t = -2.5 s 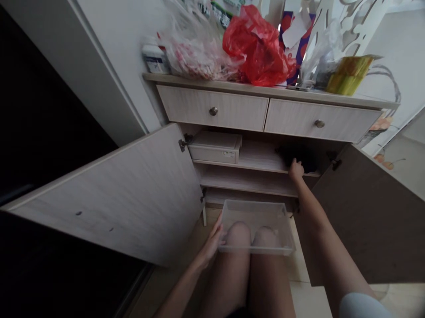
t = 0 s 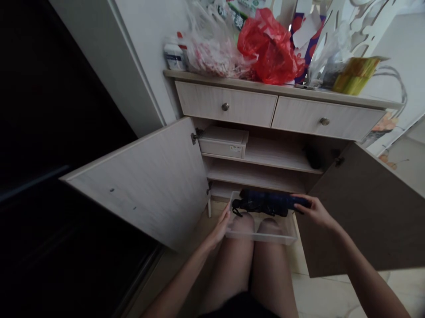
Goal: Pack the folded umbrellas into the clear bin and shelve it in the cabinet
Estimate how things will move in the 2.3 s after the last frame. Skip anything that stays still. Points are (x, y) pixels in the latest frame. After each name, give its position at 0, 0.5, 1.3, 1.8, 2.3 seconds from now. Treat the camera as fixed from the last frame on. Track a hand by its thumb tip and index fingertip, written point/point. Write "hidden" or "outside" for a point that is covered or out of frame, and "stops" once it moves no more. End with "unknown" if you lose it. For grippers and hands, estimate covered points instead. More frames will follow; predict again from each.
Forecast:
navy folded umbrella: (271, 202) (257, 215) stops
dark plaid folded umbrella: (313, 156) (313, 156) (311, 154) (304, 165) (265, 225)
right hand: (293, 204)/(289, 197) (281, 221)/(274, 215) (308, 164)/(312, 160) (313, 170)/(314, 169) (290, 226)/(285, 219)

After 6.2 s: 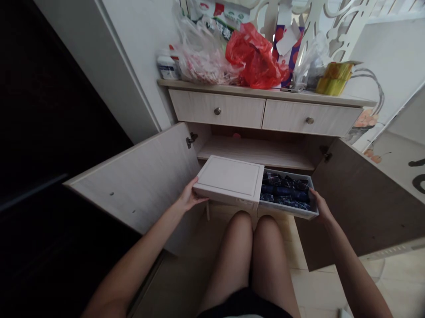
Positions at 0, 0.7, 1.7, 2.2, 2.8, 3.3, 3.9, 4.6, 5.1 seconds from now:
left cabinet door: (145, 184) (145, 184) (145, 184) (145, 184) (145, 184) (145, 184) (145, 184) (145, 184) (180, 186)
right cabinet door: (355, 205) (355, 205) (355, 205) (355, 205) (355, 205) (355, 205) (355, 205) (355, 205) (326, 198)
white storage box shell: (230, 181) (256, 183) (259, 154) (259, 147) (259, 145) stops
left hand: (199, 179)/(203, 179) (225, 180)/(228, 182) (239, 158)/(235, 157) (241, 154)/(239, 159) (242, 148)/(239, 151) (241, 146)/(239, 149) (242, 145)/(242, 148) unknown

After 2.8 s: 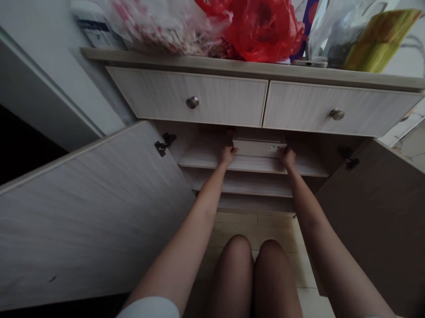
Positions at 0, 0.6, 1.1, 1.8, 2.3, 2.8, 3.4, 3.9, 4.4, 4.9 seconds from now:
left cabinet door: (96, 221) (96, 221) (96, 221) (96, 221) (149, 214) (208, 187) (212, 179) stops
right cabinet door: (375, 230) (375, 230) (375, 230) (375, 230) (348, 215) (310, 193) (307, 183) (306, 181) (307, 181) (309, 184)

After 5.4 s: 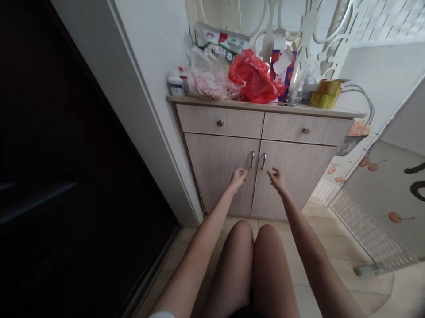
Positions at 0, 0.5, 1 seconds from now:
left hand: (248, 170)/(247, 171) (240, 178)/(241, 167) (251, 167)/(253, 165)
right hand: (266, 169)/(271, 168) (275, 182)/(275, 166) (266, 168)/(269, 163)

